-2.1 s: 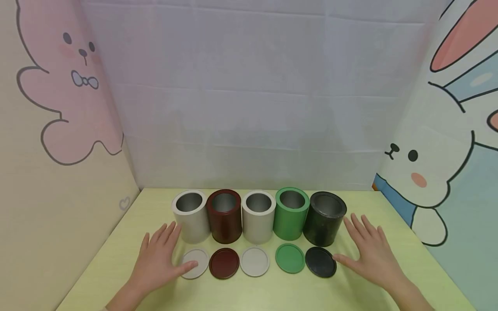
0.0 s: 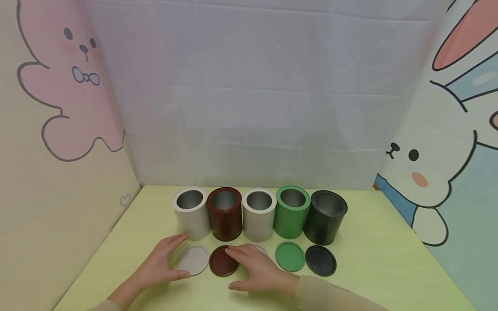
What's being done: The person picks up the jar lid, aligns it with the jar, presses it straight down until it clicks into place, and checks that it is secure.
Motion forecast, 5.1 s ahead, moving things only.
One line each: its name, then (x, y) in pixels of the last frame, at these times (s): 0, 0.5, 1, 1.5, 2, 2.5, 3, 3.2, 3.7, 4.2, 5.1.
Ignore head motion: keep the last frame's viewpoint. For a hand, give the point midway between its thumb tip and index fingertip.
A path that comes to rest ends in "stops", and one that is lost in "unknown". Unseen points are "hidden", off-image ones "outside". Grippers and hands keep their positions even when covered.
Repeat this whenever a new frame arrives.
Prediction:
white round jar lid: (194, 260) (194, 260) (194, 260) (194, 260) (194, 260) (193, 262) (196, 260) (197, 258) (196, 248) (196, 242) (196, 231)
left hand: (188, 255) (189, 259) (189, 260) (187, 261) (185, 262) (186, 263) (188, 262) (188, 260) (185, 249) (185, 246) (185, 235)
right hand: (226, 267) (211, 265) (203, 261) (200, 261) (198, 262) (199, 263) (201, 261) (203, 258) (203, 249) (203, 244) (203, 233)

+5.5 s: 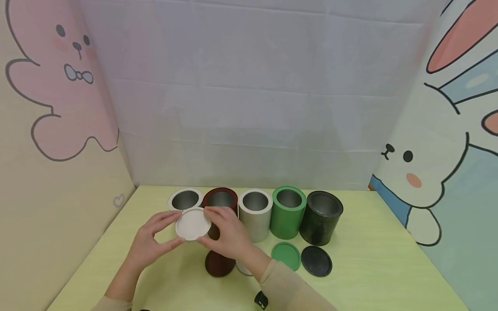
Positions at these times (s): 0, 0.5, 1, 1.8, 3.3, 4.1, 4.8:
white round jar lid: (193, 224) (190, 213) (186, 204) stops
left hand: (180, 227) (179, 216) (176, 207) (174, 201) (175, 201) stops
right hand: (199, 225) (197, 214) (193, 206) (189, 200) stops

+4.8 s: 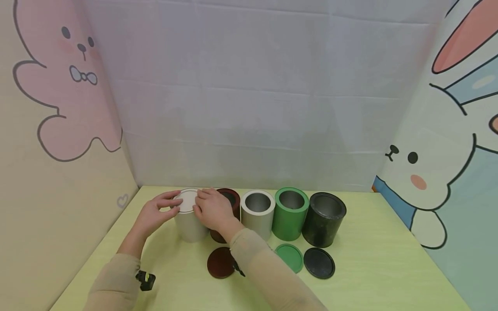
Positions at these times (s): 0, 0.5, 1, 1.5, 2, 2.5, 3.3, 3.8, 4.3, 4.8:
left hand: (180, 204) (180, 205) (180, 205) (180, 205) (179, 202) (181, 201) (197, 216) (209, 229) (213, 243) (215, 255)
right hand: (193, 202) (194, 203) (194, 205) (195, 207) (193, 207) (203, 211) (221, 221) (232, 231) (234, 246) (230, 255)

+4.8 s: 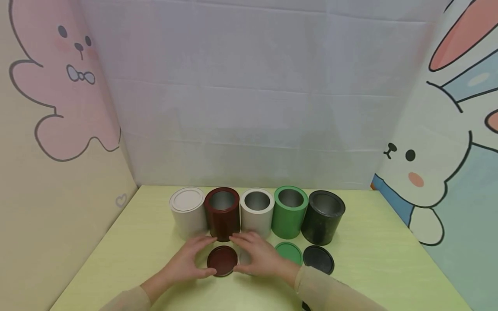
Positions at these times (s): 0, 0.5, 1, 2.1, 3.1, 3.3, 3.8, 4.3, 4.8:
dark red round jar lid: (222, 261) (222, 261) (222, 261) (221, 262) (222, 252) (222, 250) (224, 241) (225, 234) (224, 224)
left hand: (215, 254) (217, 259) (217, 262) (216, 266) (215, 255) (216, 253) (216, 245) (217, 238) (216, 228)
right hand: (230, 254) (228, 262) (226, 262) (226, 264) (227, 253) (228, 252) (229, 244) (231, 234) (230, 225)

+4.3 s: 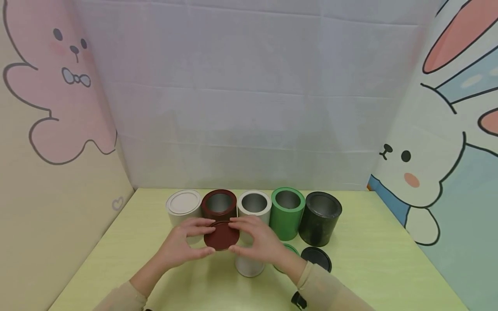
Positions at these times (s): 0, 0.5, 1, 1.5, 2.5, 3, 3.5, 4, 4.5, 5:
dark red round jar lid: (222, 236) (221, 226) (221, 218) (219, 205) stops
left hand: (214, 240) (213, 231) (214, 223) (211, 209) (210, 201) (210, 204) stops
right hand: (228, 236) (228, 227) (227, 219) (225, 205) (223, 200) (224, 201) stops

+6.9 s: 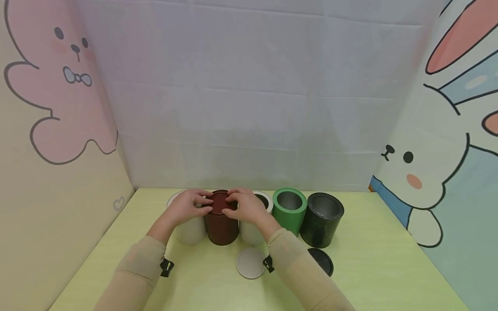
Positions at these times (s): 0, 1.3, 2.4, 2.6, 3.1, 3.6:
left hand: (211, 206) (211, 206) (211, 203) (212, 200) (221, 211) (230, 226)
right hand: (224, 206) (224, 204) (226, 205) (228, 208) (242, 220) (258, 231)

